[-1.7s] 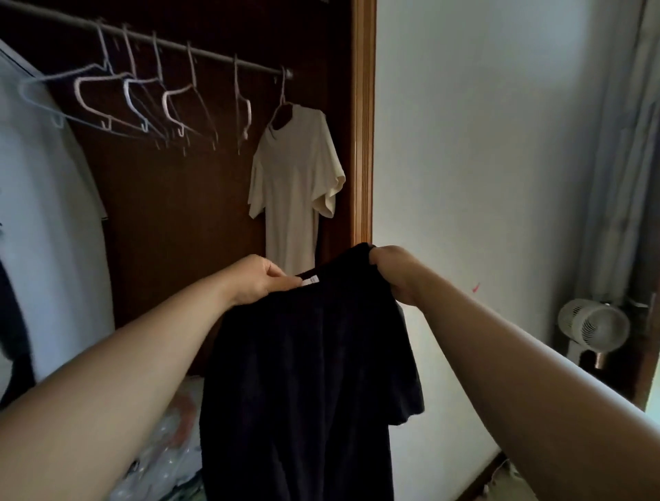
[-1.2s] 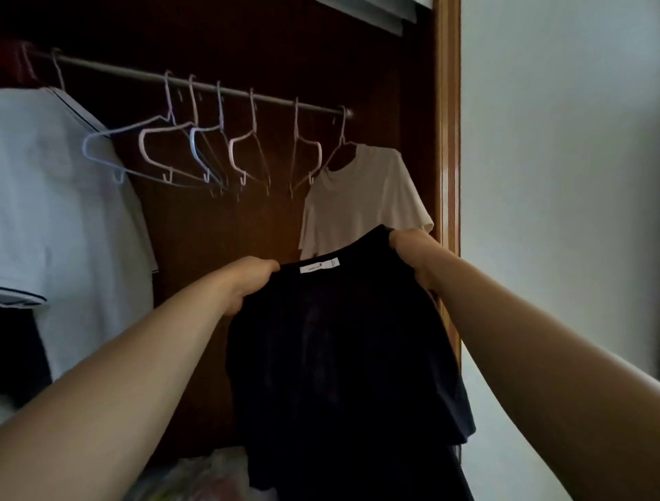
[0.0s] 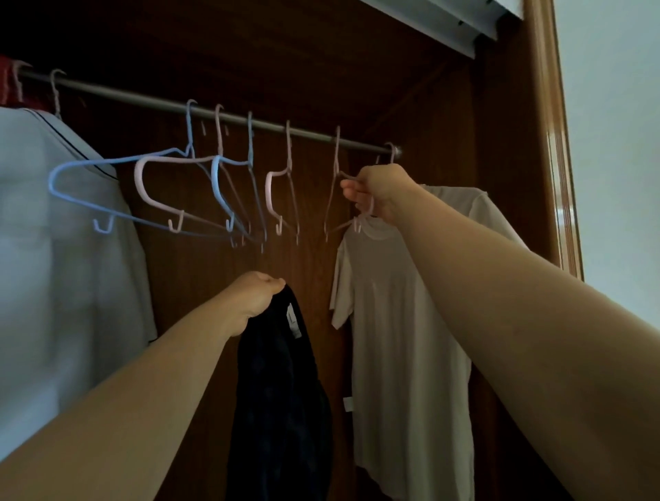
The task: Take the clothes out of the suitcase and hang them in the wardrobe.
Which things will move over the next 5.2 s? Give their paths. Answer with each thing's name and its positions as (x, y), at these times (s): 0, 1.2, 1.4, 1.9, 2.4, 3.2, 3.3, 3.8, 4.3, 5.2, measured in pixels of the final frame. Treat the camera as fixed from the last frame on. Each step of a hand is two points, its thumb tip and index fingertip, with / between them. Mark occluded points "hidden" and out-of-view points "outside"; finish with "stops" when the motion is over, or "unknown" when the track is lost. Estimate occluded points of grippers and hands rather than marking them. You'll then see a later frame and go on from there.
black T-shirt: (278, 408) outside outside outside outside outside outside outside outside outside
pink plastic hanger: (342, 191) (372, 305) (378, 327) (402, 373) (365, 386) (429, 475) (442, 487) outside outside outside
left hand: (284, 278)/(277, 283) (337, 357)/(338, 350) (299, 417)/(303, 410) (310, 446)/(323, 428) (327, 400)/(323, 398) (276, 397)/(282, 393) (271, 396)/(282, 388) (327, 412)/(340, 401) (296, 472)/(312, 458) (273, 440)/(287, 423)
right hand: (360, 175)/(352, 181) (346, 396)/(358, 379) (365, 425)/(380, 403) (433, 436)/(427, 429) outside (476, 433)/(476, 455) (483, 435)/(484, 458) (429, 440)/(427, 467) (457, 456)/(461, 493) (450, 454)/(447, 486)

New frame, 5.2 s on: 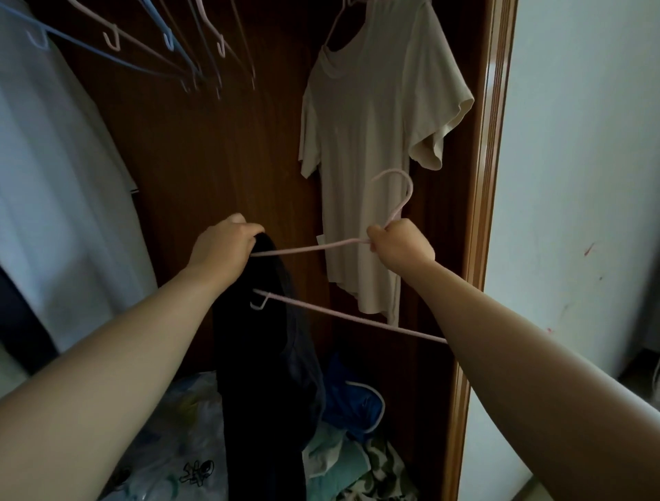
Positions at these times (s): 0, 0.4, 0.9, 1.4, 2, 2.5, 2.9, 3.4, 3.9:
black T-shirt: (266, 377) (268, 382) (271, 366) (289, 376) (272, 366) (266, 370) (277, 360) (280, 357) (283, 364)
pink plastic hanger: (356, 274) (359, 270) (356, 275) (333, 248) (322, 237) (304, 243) (290, 235) (286, 240) (311, 238)
left hand: (249, 232)/(259, 225) (246, 238)/(254, 237) (328, 237)/(328, 249) (287, 230)/(286, 232) (270, 225)/(272, 223) (253, 242)/(256, 241) (239, 239)/(242, 240) (246, 239)/(252, 236) (284, 237)/(290, 234)
right hand: (375, 228)/(373, 249) (383, 224)/(379, 247) (346, 243)/(340, 259) (363, 273)/(373, 289) (343, 304)/(343, 318) (374, 326)/(373, 320) (404, 284)/(403, 261) (406, 284)/(396, 286) (353, 249)/(351, 263)

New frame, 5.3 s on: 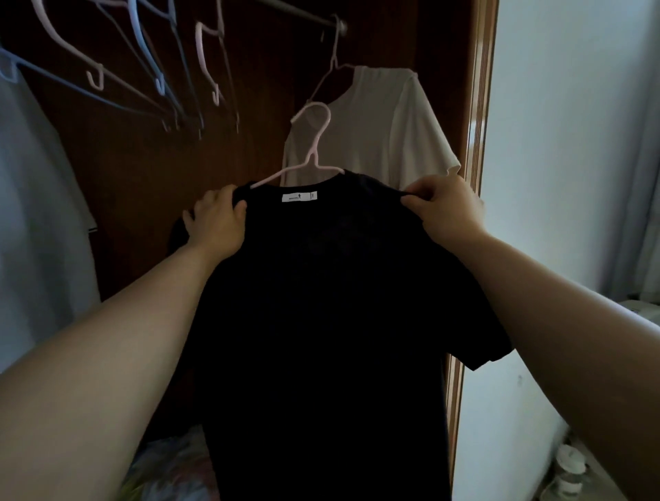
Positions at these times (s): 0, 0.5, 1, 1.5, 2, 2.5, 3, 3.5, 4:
black T-shirt: (325, 336) (340, 235) (344, 202) (336, 223) (335, 202) (375, 317) stops
pink plastic hanger: (311, 165) (321, 49) (303, 42) (303, 59) (309, 57) stops
left hand: (240, 199)/(234, 192) (327, 172)/(313, 156) (340, 170)/(329, 154) (343, 181)/(331, 166) (364, 205)/(349, 191) (471, 315)/(456, 302) outside outside outside
right hand: (404, 193)/(400, 194) (397, 65)/(388, 62) (361, 43)/(353, 40) (366, 64)/(360, 66) (412, 133)/(414, 114) (541, 289)/(537, 281) outside outside outside

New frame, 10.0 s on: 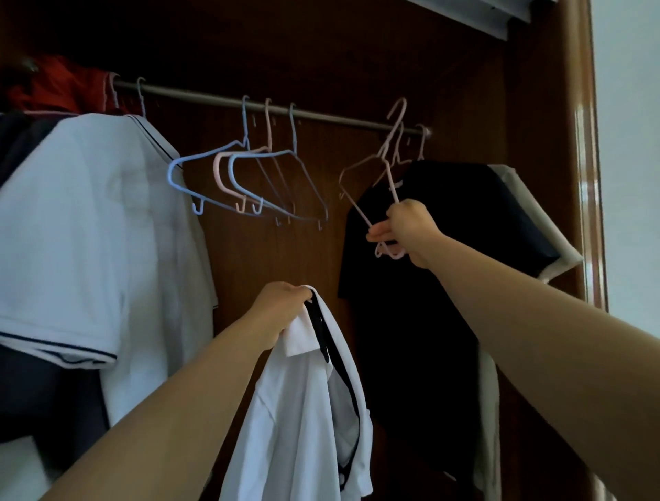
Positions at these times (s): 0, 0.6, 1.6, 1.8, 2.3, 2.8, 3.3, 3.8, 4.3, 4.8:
white polo shirt with black trim: (299, 413) outside outside outside outside outside (377, 495) outside (349, 499) outside
pink plastic hanger: (376, 191) (416, 326) (502, 419) (513, 441) (456, 437) (459, 397) (441, 335) (371, 337) (379, 333) (381, 327)
left hand: (306, 292)/(305, 302) (375, 349)/(386, 375) (358, 395)/(355, 398) (345, 377)/(338, 386) (410, 357)/(401, 358) (413, 355)/(413, 351) (390, 307)/(388, 305) (314, 317)/(311, 311) (331, 317)/(331, 309) (337, 316)/(337, 307)
right hand: (392, 212)/(388, 214) (496, 379)/(499, 383) (534, 368)/(534, 385) (528, 384)/(532, 406) (445, 381)/(452, 406) (458, 362)/(470, 368) (454, 449)/(473, 464) (477, 417)/(477, 411) (481, 379)/(458, 363) (457, 341)/(446, 335)

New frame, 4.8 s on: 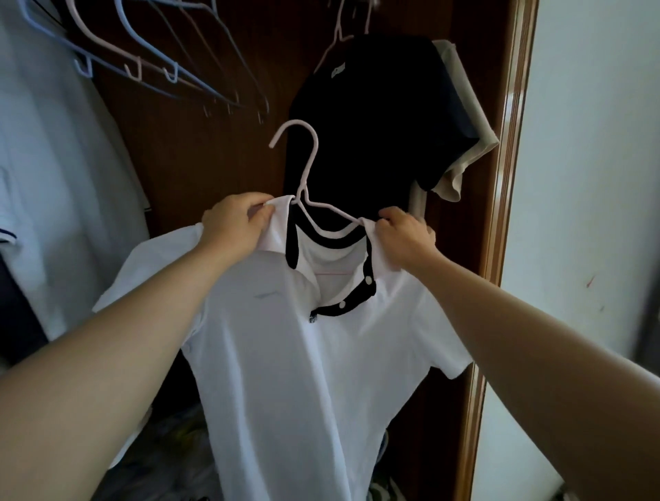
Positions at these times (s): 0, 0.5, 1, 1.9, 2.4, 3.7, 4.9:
white polo shirt with black trim: (294, 346) (337, 329) (352, 302) (343, 168) (338, 176) (368, 182) hidden
pink plastic hanger: (309, 207) (340, 172) (346, 137) (314, 2) (307, 37) (369, 24) hidden
left hand: (270, 202)/(271, 195) (264, 197)/(267, 200) (249, 175)/(249, 183) (332, 114)/(329, 106) (332, 134)/(328, 123) (466, 257)/(453, 242) outside
right hand: (382, 221)/(375, 219) (383, 179)/(388, 200) (443, 159)/(428, 164) outside (378, 27)/(371, 32) (557, 238)/(572, 223) outside

